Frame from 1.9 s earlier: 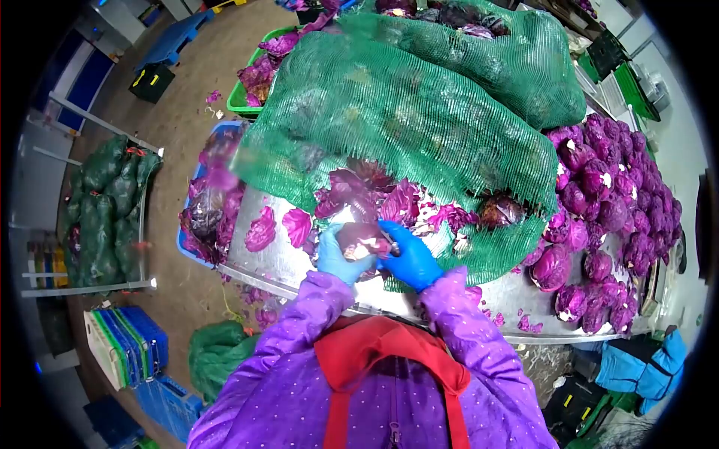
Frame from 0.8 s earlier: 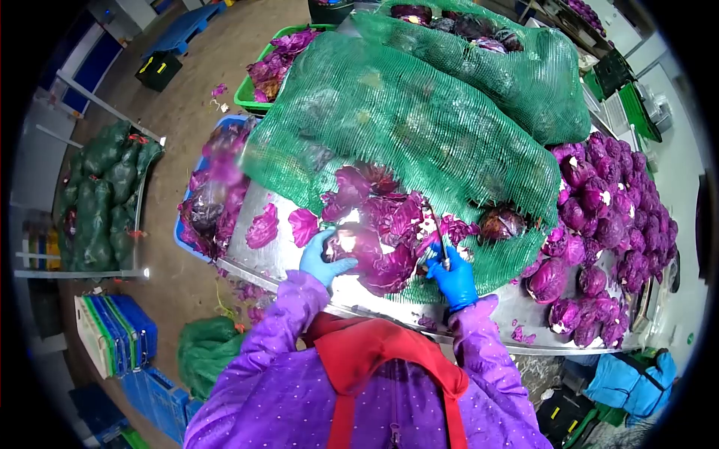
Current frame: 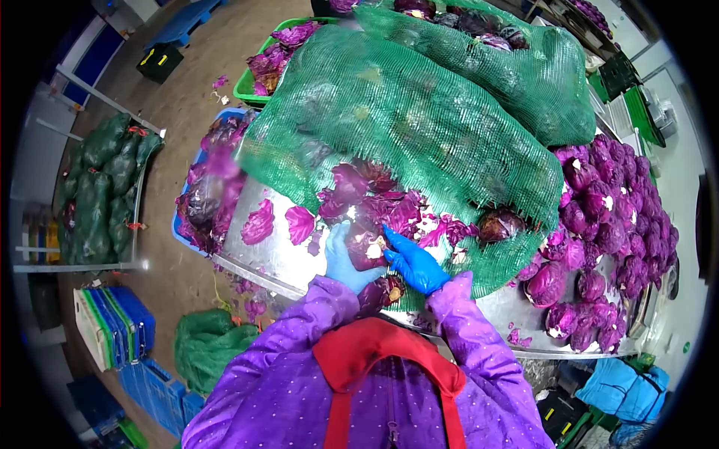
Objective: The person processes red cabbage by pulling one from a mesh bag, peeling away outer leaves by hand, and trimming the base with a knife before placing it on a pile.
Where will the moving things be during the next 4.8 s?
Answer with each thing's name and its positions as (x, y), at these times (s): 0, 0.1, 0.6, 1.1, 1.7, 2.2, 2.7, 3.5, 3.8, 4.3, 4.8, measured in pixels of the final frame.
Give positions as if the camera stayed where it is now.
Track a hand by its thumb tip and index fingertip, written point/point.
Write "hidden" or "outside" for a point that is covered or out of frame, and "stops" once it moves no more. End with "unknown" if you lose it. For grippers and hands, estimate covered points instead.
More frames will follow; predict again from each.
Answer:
curved knife with wooden handle: (384, 244) (382, 240) (385, 207) (390, 241) (404, 240) (388, 250) (388, 240) (422, 219) (436, 225) (381, 244) (412, 226)
red cabbage: (366, 246) (364, 244) (372, 247) (358, 247) (365, 246) (352, 248) (370, 251) (359, 263) (349, 258) (350, 256) (321, 263)
left hand: (382, 271)/(344, 224) (382, 270)/(342, 222) (384, 275)/(355, 222) (372, 264)/(335, 232) (377, 257)/(345, 227) (366, 260)/(323, 234) (394, 276)/(363, 220) (362, 288)/(347, 235) (358, 261)/(340, 232) (357, 258)/(331, 231) (292, 255)/(321, 236)
right hand: (386, 258)/(388, 228) (381, 255)/(384, 223) (392, 218)/(395, 215) (381, 258)/(390, 232) (393, 267)/(395, 246) (387, 268)/(389, 249) (388, 264)/(389, 229) (411, 250)/(410, 233) (423, 238)/(427, 221) (377, 263)/(388, 238) (401, 240)/(406, 220)

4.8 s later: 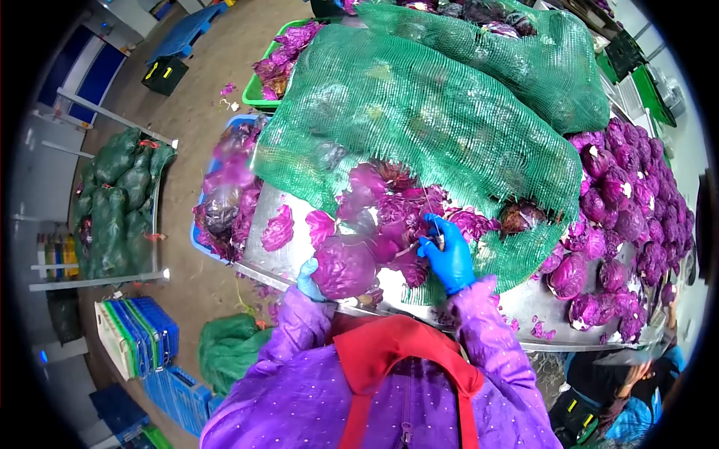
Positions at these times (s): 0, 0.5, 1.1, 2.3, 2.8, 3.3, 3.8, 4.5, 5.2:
curved knife with wooden handle: (434, 224) (407, 258) (450, 239) (432, 260) (460, 237) (431, 268) (424, 251) (444, 270) (559, 341)
red cabbage: (344, 267) (365, 270) (355, 256) (361, 249) (366, 252) (368, 254) (378, 258) (375, 259) (574, 259)
left hand: (314, 262)/(343, 240) (357, 268)/(375, 236) (349, 249)/(383, 233) (367, 241)/(391, 233) (416, 273)/(420, 256) (404, 273)/(407, 248) (405, 265)/(397, 234) (382, 245)/(402, 238) (596, 240)/(601, 258)
right hand: (423, 240)/(428, 219) (402, 276)/(396, 247) (436, 262)/(436, 233) (422, 268)/(425, 239) (437, 267)/(439, 257) (421, 281)/(429, 251) (424, 264)/(425, 252) (430, 274)/(426, 257) (548, 340)/(547, 330)

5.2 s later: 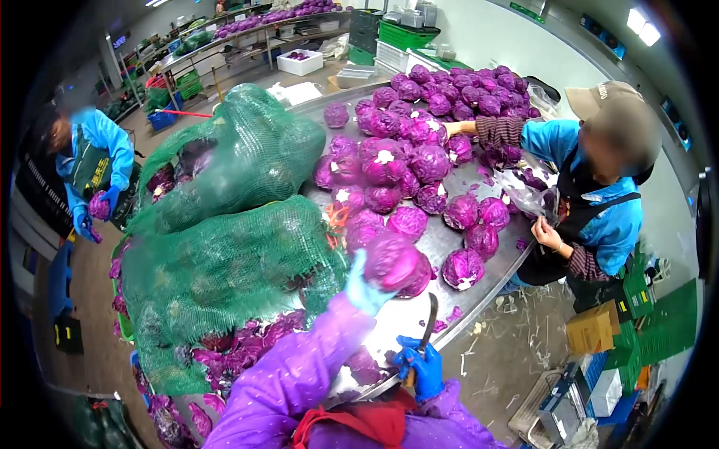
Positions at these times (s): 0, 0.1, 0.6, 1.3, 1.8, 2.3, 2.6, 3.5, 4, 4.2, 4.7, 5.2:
curved knife with wooden handle: (425, 339) (439, 337) (404, 338) (319, 363) (307, 368) (299, 380) (288, 383) (227, 416) (228, 407) (231, 400) (217, 413) (229, 374)
red cabbage: (390, 262) (416, 255) (443, 234) stops
dark red cabbage: (218, 340) (218, 340) (218, 340) (218, 340) (219, 351) (219, 389) (221, 395) (216, 422) (219, 418) (218, 418) (221, 431) (233, 414)
left hand: (359, 249)/(392, 246) (394, 238)/(416, 241) (344, 329)/(348, 325) (216, 332)/(190, 321) (225, 361)/(195, 346) (230, 398)/(196, 387) (228, 407)/(195, 398) (222, 427)/(188, 422) (224, 421)/(191, 417) (224, 423)/(187, 415) (211, 429)/(193, 425) (222, 417)/(204, 410)
right hand: (408, 352)/(404, 342) (421, 350)/(418, 339) (392, 347)/(385, 335) (315, 377)/(313, 378) (303, 383)/(299, 378) (294, 389)/(290, 386) (286, 398)/(282, 394) (238, 424)/(236, 414) (245, 424)/(244, 411) (244, 417)/(242, 402) (222, 426)/(220, 414) (237, 388)/(235, 376)

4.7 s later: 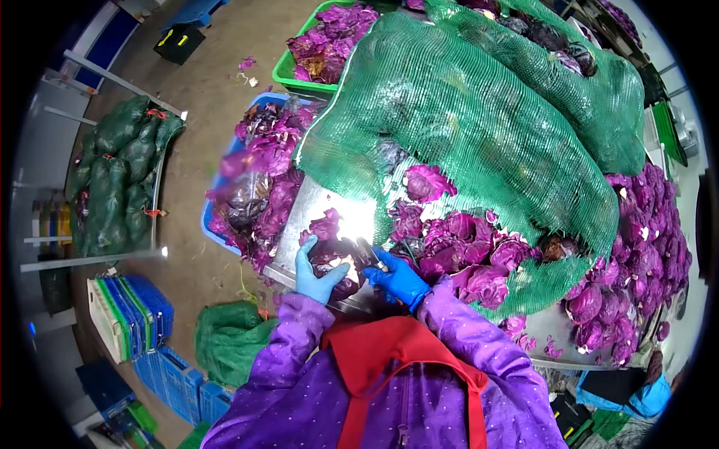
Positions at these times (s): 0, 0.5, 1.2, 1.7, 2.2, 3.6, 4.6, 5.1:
curved knife with wooden handle: (371, 256) (424, 229) (399, 252) (389, 251) (393, 253) (392, 236) (401, 254) (388, 250)
dark red cabbage: (336, 267) (376, 266) (372, 260) (367, 254) (374, 253) (368, 255) (363, 260) (368, 247)
left hand: (345, 267)/(316, 241) (381, 269)/(356, 238) (388, 276)/(347, 230) (386, 276)/(355, 235) (391, 282)/(362, 234) (384, 274)/(352, 235) (369, 278)/(339, 238) (377, 256)/(350, 233)
right hand: (367, 276)/(368, 257) (415, 249)/(426, 236) (396, 270)/(401, 236) (391, 267)/(393, 230) (400, 264)/(398, 228) (390, 257)/(392, 238) (402, 280)/(400, 253) (389, 265)/(396, 232)

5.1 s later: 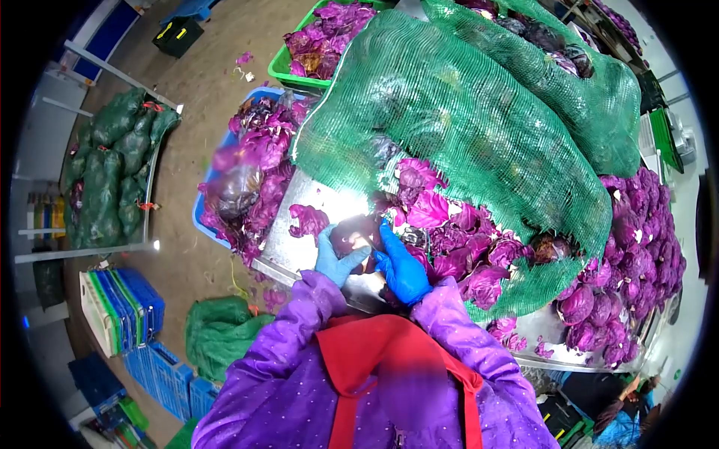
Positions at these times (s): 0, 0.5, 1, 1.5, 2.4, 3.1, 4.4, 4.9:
curved knife with wooden handle: (376, 245) (385, 209) (400, 209) (392, 205) (454, 209) (373, 224) (387, 262) (383, 260)
dark red cabbage: (356, 241) (358, 244) (356, 247) (345, 256) (343, 238) (345, 232) (369, 259) (370, 261)
left hand: (365, 250)/(339, 226) (367, 261)/(338, 226) (372, 273)/(343, 230) (353, 263)/(330, 233) (329, 226)/(324, 215) (356, 242)/(335, 215) (345, 236)/(376, 235) (353, 240)/(380, 236)
right hand: (377, 260)/(385, 227) (390, 219)/(386, 216) (399, 217)/(399, 215) (392, 212)/(389, 202) (431, 227)/(433, 219) (369, 240)/(374, 215) (392, 282)/(403, 237) (395, 276)/(398, 231)

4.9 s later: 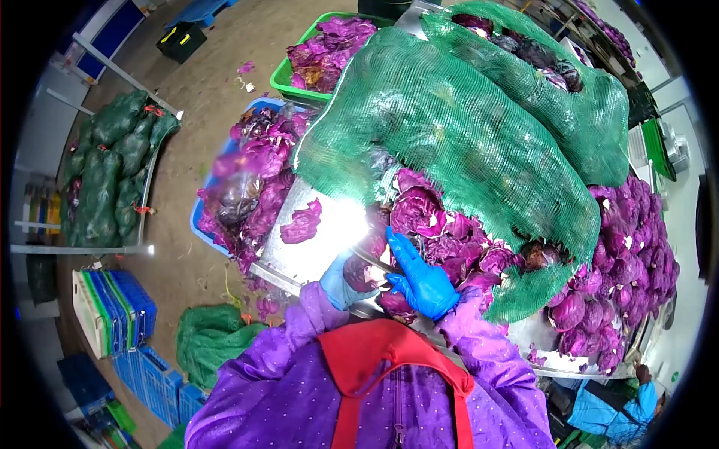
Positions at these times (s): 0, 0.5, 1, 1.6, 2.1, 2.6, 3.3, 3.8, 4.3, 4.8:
curved knife with wooden handle: (380, 264) (443, 232) (401, 255) (404, 246) (475, 215) (428, 234) (538, 301) (589, 336) (577, 345) (564, 355)
dark red cabbage: (366, 266) (369, 270) (362, 246) (356, 246) (354, 258) (327, 263) (528, 298) (585, 333) (598, 314) (598, 314)
green mesh bag of cabbages: (449, 144) (449, 144) (449, 144) (449, 144) (449, 144) (449, 144) (449, 144) (449, 144) (449, 144) (465, 146)
left hand: (350, 246)/(376, 243) (338, 256)/(368, 242) (325, 240)/(358, 222) (328, 246)/(349, 224) (330, 252)/(352, 233) (333, 252)/(352, 244) (526, 279)/(528, 282) (475, 246)/(473, 243) (395, 169)/(374, 155) (380, 102)/(366, 90)
right hand: (391, 279)/(394, 237) (445, 224)/(434, 234) (380, 272)/(398, 221) (396, 261)/(394, 226) (442, 248)/(437, 227) (410, 262)/(406, 231) (536, 311)/(528, 286) (603, 325)/(602, 326) (592, 330)/(593, 323) (581, 342)/(580, 337)

